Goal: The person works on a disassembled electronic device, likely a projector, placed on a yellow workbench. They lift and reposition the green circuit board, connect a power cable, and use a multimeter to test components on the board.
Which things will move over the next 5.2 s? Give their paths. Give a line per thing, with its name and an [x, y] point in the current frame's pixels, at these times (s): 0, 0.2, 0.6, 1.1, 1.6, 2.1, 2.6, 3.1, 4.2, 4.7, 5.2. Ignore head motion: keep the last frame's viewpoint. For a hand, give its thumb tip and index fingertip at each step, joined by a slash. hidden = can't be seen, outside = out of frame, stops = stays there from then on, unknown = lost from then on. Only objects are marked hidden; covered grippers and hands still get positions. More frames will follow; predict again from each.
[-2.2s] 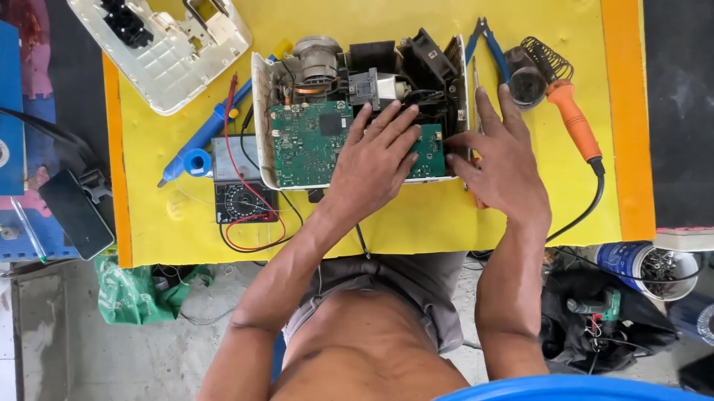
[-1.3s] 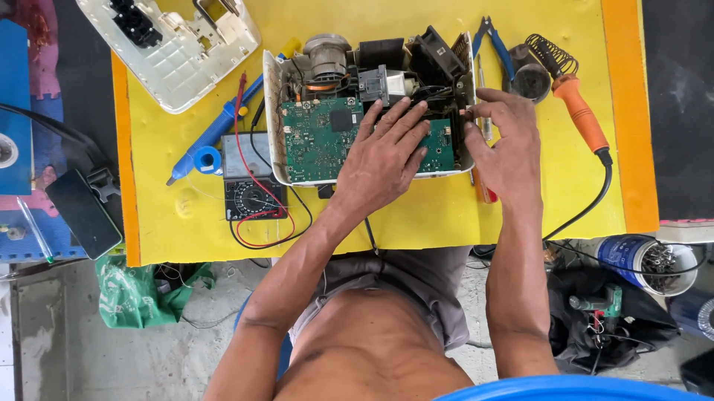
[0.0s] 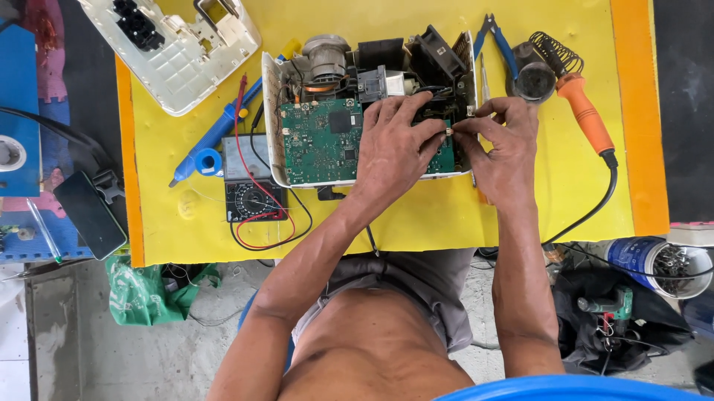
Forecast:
thin wire with small white connector: [452, 130] [451, 131] [456, 130] [457, 132] [459, 134] [460, 133] [450, 134] [449, 136] [451, 137] [481, 147] [473, 152]
left hand: [440, 133]/[440, 128] [440, 133]/[441, 128] [440, 132]/[440, 128] [437, 132]/[440, 127] [434, 134]/[440, 126] [433, 134]/[439, 127] [437, 137]/[439, 126] [438, 136]/[439, 125] [438, 135]/[439, 126] [435, 138]/[435, 111] [428, 166]/[430, 104]
right hand: [460, 128]/[457, 126] [457, 127]/[454, 127] [469, 132]/[468, 126] [461, 157]/[465, 164] [466, 151]/[468, 145] [472, 151]/[472, 135] [464, 145]/[455, 134] [461, 133]/[458, 133] [462, 137]/[460, 138] [495, 144]/[491, 144] [481, 152]/[483, 151]

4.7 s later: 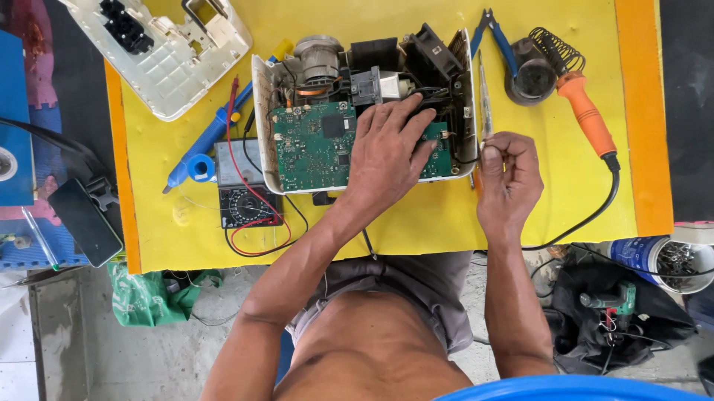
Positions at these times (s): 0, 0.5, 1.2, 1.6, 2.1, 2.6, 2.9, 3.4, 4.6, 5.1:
green circuit board: [359, 147] [359, 147] [360, 149] [359, 149] [359, 141] [355, 131] [347, 123] [344, 118] [342, 105] [346, 105]
left hand: [432, 141]/[431, 113] [426, 170]/[426, 107] [300, 122]/[275, 97] [297, 121]/[280, 105] [298, 102]/[276, 99] [294, 92]/[276, 85] [285, 81]/[262, 57] [280, 70]/[271, 51] [285, 136]/[272, 102] [291, 137]/[271, 102]
right hand: [493, 149]/[489, 148] [480, 155]/[481, 154] [438, 135]/[450, 132] [439, 144]/[452, 141] [437, 125]/[454, 136] [437, 102]/[449, 121] [422, 114]/[435, 108] [426, 152]/[429, 96] [452, 147]/[458, 146] [452, 161]/[458, 162]

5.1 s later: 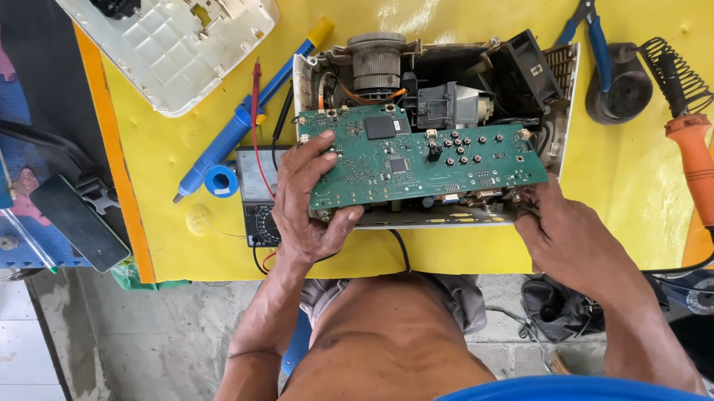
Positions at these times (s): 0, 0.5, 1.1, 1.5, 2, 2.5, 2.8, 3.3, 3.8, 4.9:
green circuit board: [419, 157] [421, 153] [422, 158] [419, 163] [418, 161] [418, 160] [420, 170] [422, 170] [418, 161] [426, 191]
left hand: [359, 210]/[331, 159] [359, 208]/[333, 160] [359, 211]/[336, 163] [352, 215]/[330, 164] [352, 212]/[328, 165] [353, 212]/[330, 167] [353, 219]/[331, 170] [354, 219]/[332, 171] [353, 214]/[330, 167] [360, 240]/[344, 186]
right hand: [526, 218]/[530, 214] [533, 216]/[521, 211] [534, 219]/[524, 211] [523, 183]/[544, 203] [501, 200]/[545, 199] [499, 195]/[549, 201] [539, 199]/[538, 194] [498, 202]/[539, 207] [485, 195]/[521, 185] [563, 211]/[561, 204]

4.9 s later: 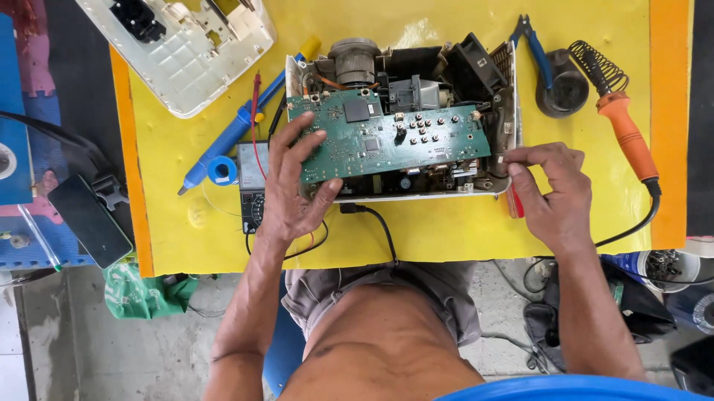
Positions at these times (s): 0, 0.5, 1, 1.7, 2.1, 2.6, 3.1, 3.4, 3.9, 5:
green circuit board: [389, 137] [386, 152] [391, 161] [395, 164] stops
left hand: [336, 182]/[322, 136] [344, 196]/[332, 152] [344, 202]/[332, 160] [340, 181]/[334, 157] [341, 174]/[326, 151] [325, 154]/[302, 145] [314, 139]/[300, 158] [314, 136]/[297, 143] [310, 135]/[300, 144] [395, 133]/[353, 82]
right hand: [513, 165]/[510, 160] [476, 160]/[481, 159] [480, 164]/[490, 177] [481, 167]/[486, 189] [483, 163]/[491, 190] [483, 164]/[490, 193] [483, 164]/[493, 200] [481, 161]/[493, 196] [467, 161]/[487, 176] [504, 142]/[508, 135]

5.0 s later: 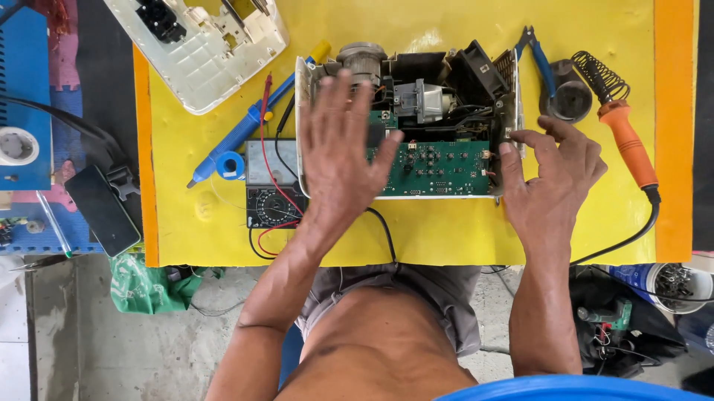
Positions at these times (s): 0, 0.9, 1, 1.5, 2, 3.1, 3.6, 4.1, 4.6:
green circuit board: [403, 159] [398, 201] [396, 204] [399, 211] [399, 211] [403, 212] [400, 213] [396, 212] [395, 180]
open white projector chassis: [408, 126] [414, 147] [416, 149] [420, 153] [422, 155] [420, 154] [419, 155] [414, 155] [405, 140]
left hand: [401, 131]/[361, 79] [351, 185]/[327, 149] [353, 191]/[330, 155] [358, 204]/[333, 173] [359, 201]/[333, 171] [359, 205]/[333, 176] [358, 202]/[332, 173] [354, 194]/[327, 162] [353, 158]/[325, 122]
right hand: [508, 142]/[513, 136] [476, 203]/[486, 191] [477, 208]/[487, 196] [464, 204]/[469, 194] [467, 204]/[468, 196] [474, 203]/[471, 197] [469, 208]/[466, 200] [464, 198]/[462, 190] [462, 170]/[459, 165]

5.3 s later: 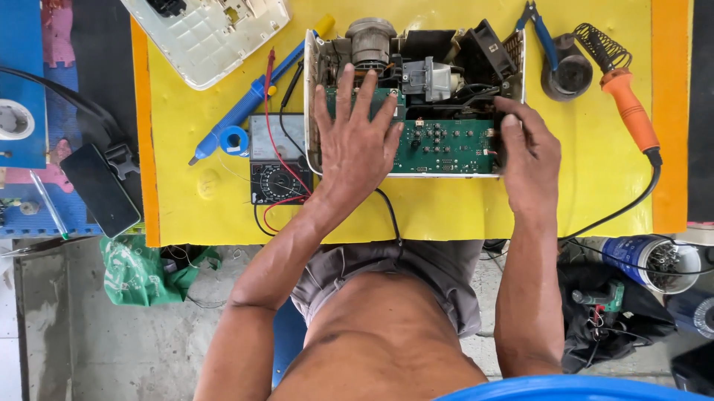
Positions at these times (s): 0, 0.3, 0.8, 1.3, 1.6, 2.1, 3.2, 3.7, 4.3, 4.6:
thin wire with small white connector: [494, 125] [520, 139] [502, 140] [498, 140] stops
left hand: [402, 124]/[394, 97] [401, 127]/[393, 96] [466, 156]/[465, 132] [467, 157]/[464, 133] [466, 157]/[464, 133] [464, 158]/[467, 129] stops
right hand: [510, 119]/[496, 102] [538, 145]/[530, 141] [510, 142]/[511, 142] [509, 142]/[505, 144] [506, 143]/[503, 144] [503, 142]/[502, 144] [500, 147]/[499, 144] [506, 133]/[498, 137] [502, 141]/[501, 140] [500, 140]/[496, 143]

